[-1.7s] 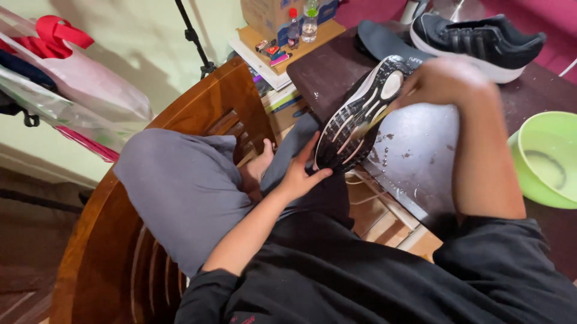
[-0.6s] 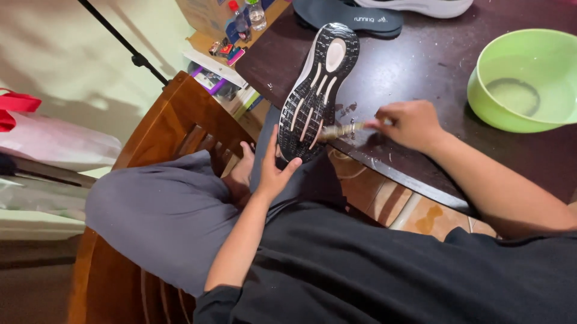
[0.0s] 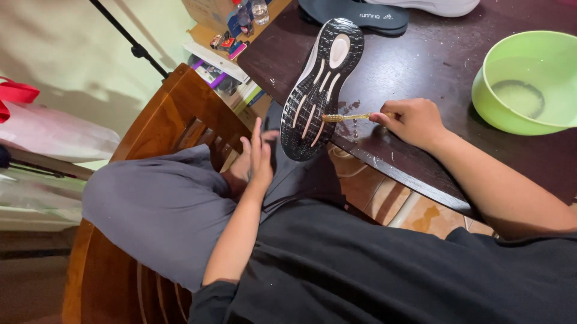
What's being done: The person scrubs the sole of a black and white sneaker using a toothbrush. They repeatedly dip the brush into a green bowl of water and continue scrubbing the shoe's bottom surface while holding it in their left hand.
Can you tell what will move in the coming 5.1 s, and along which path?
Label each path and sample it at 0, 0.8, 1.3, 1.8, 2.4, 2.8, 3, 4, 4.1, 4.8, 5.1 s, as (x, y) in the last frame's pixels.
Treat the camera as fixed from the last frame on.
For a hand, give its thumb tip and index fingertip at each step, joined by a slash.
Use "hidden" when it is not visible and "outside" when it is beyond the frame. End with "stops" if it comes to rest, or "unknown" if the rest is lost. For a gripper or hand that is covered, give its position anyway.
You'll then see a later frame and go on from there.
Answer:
black and white sneaker: (321, 90) (321, 90) (321, 90) (321, 90) (325, 92) (329, 91) (329, 92) (337, 92) (339, 91) (356, 80) (348, 81)
yellow toothbrush: (358, 117) (359, 118) (356, 116) (353, 115) (355, 118) (355, 120) (356, 121) (360, 123) (361, 123) (404, 105) (396, 99)
left hand: (272, 149)/(260, 120) (266, 137)/(265, 124) (294, 176)/(267, 127) (266, 145)/(318, 149) (278, 153)/(285, 146) (280, 149)/(283, 131) (279, 149)/(287, 135) (309, 143)/(288, 127) (311, 146)/(291, 128) (328, 139)/(311, 135) (316, 125)/(299, 105)
right hand: (374, 114)/(386, 119) (375, 115)/(386, 121) (374, 114)/(386, 120) (370, 113)/(382, 118) (368, 115)/(382, 120) (367, 117)/(382, 121) (368, 118)/(382, 122) (372, 119)/(385, 124) (373, 119)/(385, 124) (410, 104)/(412, 110) (405, 98)/(406, 107)

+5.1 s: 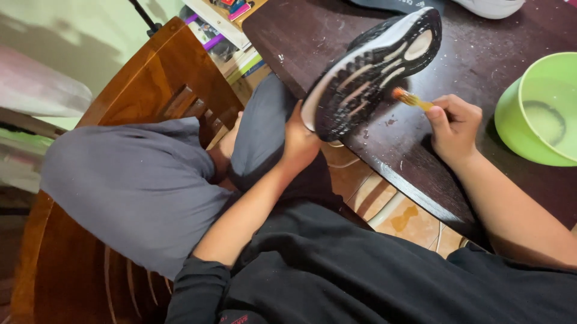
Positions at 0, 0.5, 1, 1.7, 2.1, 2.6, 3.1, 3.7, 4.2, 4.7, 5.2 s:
black and white sneaker: (371, 75) (359, 65) (348, 85) (352, 85) (354, 89) (358, 94) (355, 89) (344, 86) stops
yellow toothbrush: (422, 104) (392, 92) (416, 81) (427, 81) (428, 69) (434, 77) (422, 82) (428, 71) (405, 88) (417, 85) (416, 90)
left hand: (329, 120)/(312, 93) (285, 109)/(307, 104) (307, 130)/(304, 119) (308, 138)/(297, 118) (316, 146)/(295, 115) (319, 150)/(297, 116) (315, 144)/(296, 115) (299, 133)/(295, 115) (295, 127)/(309, 131) stops
right hand: (433, 106)/(430, 116) (412, 95)/(412, 100) (424, 96)/(428, 105) (435, 97)/(444, 112) (431, 92)/(430, 101) (438, 96)/(442, 109) (433, 97)/(433, 111) (434, 94)/(433, 110) (417, 105)/(419, 111) (422, 101)/(429, 110) (432, 99)/(437, 105)

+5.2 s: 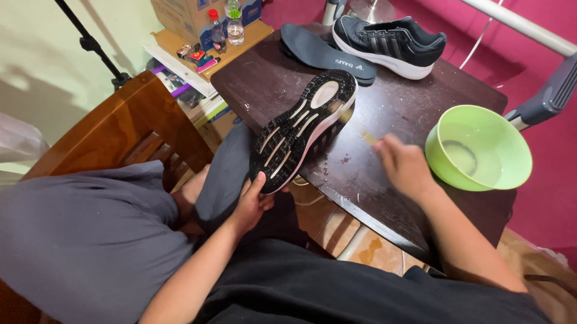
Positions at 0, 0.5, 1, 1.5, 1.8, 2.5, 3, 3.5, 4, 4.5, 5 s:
black and white sneaker: (304, 130) (306, 131) (303, 130) (309, 136) (315, 141) (314, 143) (315, 146) (316, 147) (319, 149) stops
yellow toothbrush: (364, 135) (353, 145) (332, 167) (340, 166) (362, 151) (384, 143) (389, 131) (375, 134) (371, 139) (367, 144) (380, 147)
left hand: (263, 171)/(274, 174) (265, 172)/(276, 174) (264, 170)/(274, 175) (269, 173)/(271, 180) (276, 181)/(275, 172) (272, 183)/(275, 170) (276, 185)/(276, 171) (280, 187)/(279, 175) stops
right hand: (378, 142)/(382, 147) (378, 150)/(379, 153) (358, 168)/(365, 173) (363, 168)/(373, 174) (387, 157)/(396, 163) (411, 156)/(417, 166) (410, 142)/(413, 143) (390, 149)/(392, 152) (392, 151)/(393, 151) (396, 153)/(387, 143) (408, 149)/(405, 148)

